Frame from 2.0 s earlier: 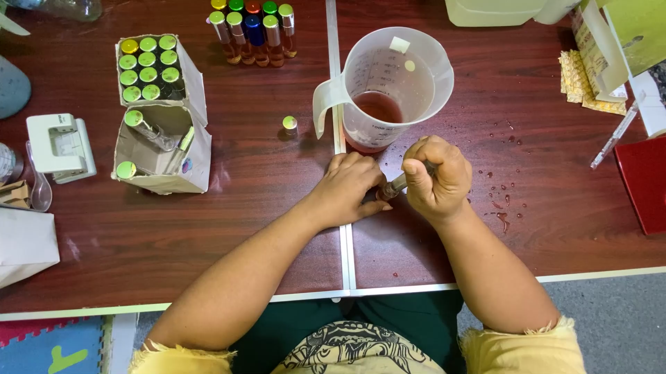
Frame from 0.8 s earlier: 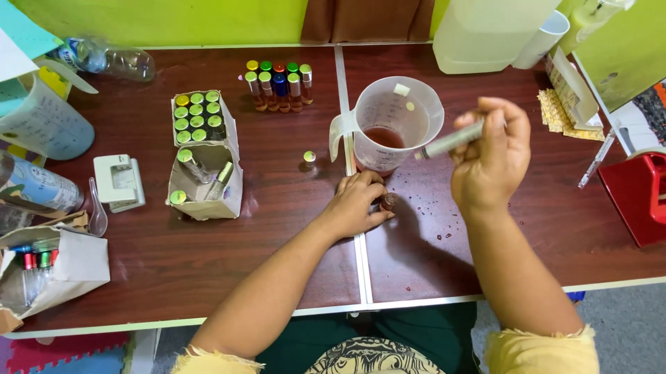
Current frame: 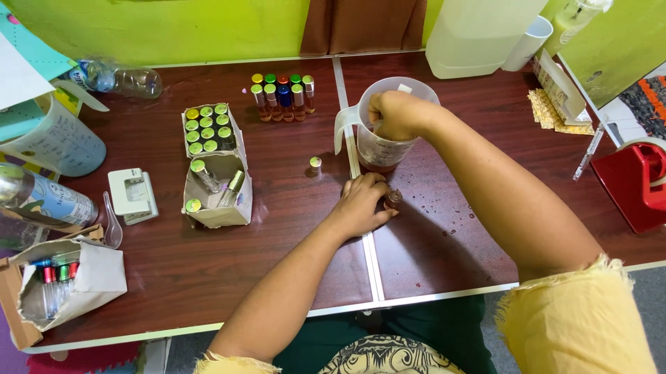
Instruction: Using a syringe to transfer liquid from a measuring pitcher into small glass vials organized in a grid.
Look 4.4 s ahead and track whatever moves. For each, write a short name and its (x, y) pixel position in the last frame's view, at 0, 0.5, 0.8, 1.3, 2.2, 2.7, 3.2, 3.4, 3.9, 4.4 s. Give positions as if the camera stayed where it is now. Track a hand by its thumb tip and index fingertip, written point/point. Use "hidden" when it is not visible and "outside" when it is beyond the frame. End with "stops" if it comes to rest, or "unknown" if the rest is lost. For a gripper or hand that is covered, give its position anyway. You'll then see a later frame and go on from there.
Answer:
clear plastic syringe: (404, 103) (395, 112) (390, 117) (424, 102) (445, 155) (427, 178) stops
right hand: (377, 137)/(378, 127) (375, 132)/(382, 119) (374, 117)/(398, 101) (419, 76)/(446, 85) (449, 144)/(463, 136) (411, 169)/(429, 157) (413, 166)/(432, 172) stops

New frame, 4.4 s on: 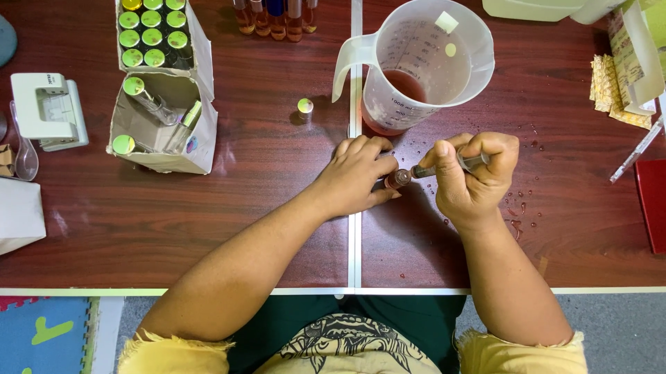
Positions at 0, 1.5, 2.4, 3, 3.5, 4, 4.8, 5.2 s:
clear plastic syringe: (448, 166) (447, 165) (444, 165) (444, 166) (443, 166) (441, 166) (433, 167) (449, 163)
right hand: (440, 142)/(462, 157) (439, 144)/(458, 152) (439, 145)/(453, 152) (439, 145)/(450, 151) (434, 145)/(445, 151) (434, 147)/(445, 148) (433, 167)/(436, 143) (470, 159)/(471, 127)

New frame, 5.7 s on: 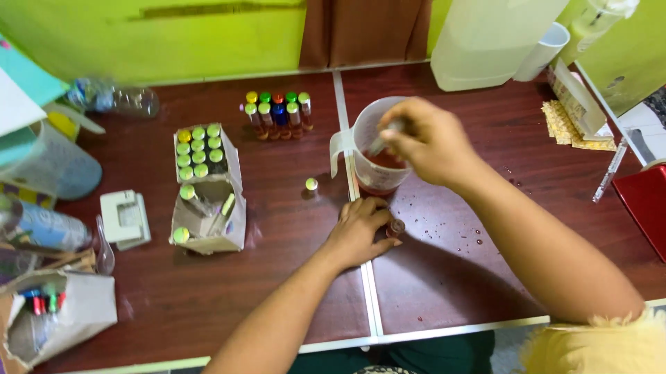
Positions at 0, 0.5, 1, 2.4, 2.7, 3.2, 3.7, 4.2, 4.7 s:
clear plastic syringe: (385, 138) (381, 139) (378, 139) (422, 209) (422, 209) stops
right hand: (387, 137)/(384, 120) (362, 157)/(364, 150) (379, 126)/(379, 114) (411, 190)/(416, 186) (410, 190)/(415, 187) (410, 188)/(413, 186) stops

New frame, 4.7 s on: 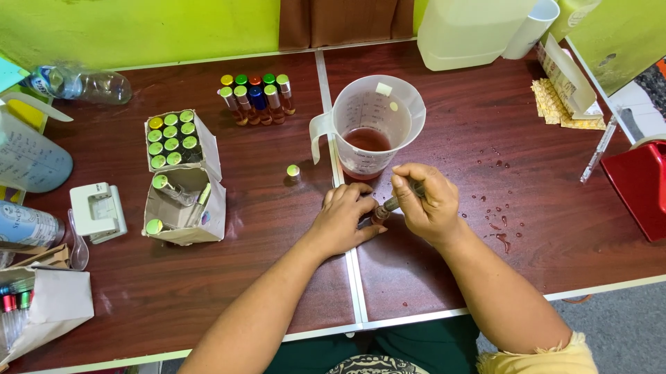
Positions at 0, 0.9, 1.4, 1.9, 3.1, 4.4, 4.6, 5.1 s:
clear plastic syringe: (402, 197) (404, 196) (400, 175) (362, 122) (385, 105) (413, 199) stops
right hand: (397, 174)/(394, 170) (399, 183)/(401, 172) (434, 166)/(421, 132) (360, 120)/(360, 105) (382, 81)/(390, 71) (407, 183)/(416, 175) stops

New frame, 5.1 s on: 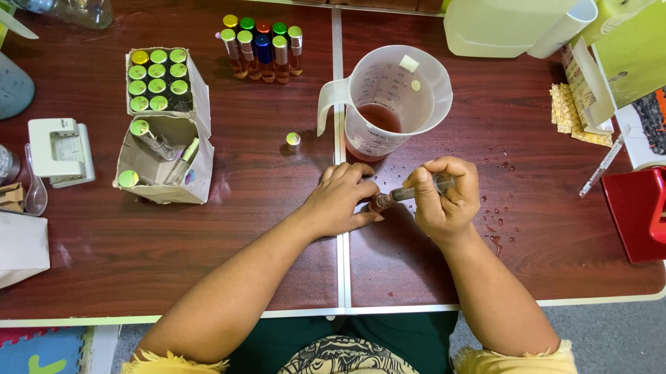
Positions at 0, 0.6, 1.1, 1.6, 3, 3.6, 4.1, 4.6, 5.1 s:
clear plastic syringe: (420, 189) (420, 190) (419, 190) (419, 190) (421, 187) (439, 178) (432, 91) (393, 95) (368, 98)
right hand: (421, 170)/(429, 168) (421, 170)/(428, 165) (418, 170)/(426, 166) (421, 169)/(425, 165) (423, 172)/(429, 161) (469, 182)/(466, 167) (443, 92)/(441, 66) (366, 112)/(368, 101) (367, 108)/(365, 89)

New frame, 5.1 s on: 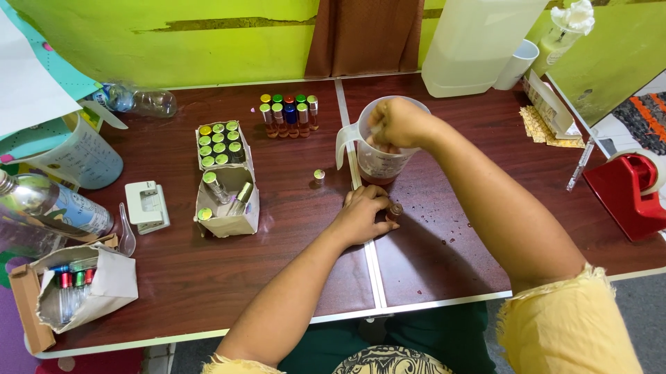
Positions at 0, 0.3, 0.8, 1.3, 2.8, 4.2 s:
clear plastic syringe: (375, 135) (398, 117) (435, 164) (422, 189) stops
right hand: (375, 142)/(371, 129) (401, 98)/(403, 90) (470, 135)/(461, 139) (411, 178)/(424, 168) (416, 176)/(424, 176) (417, 176)/(425, 176)

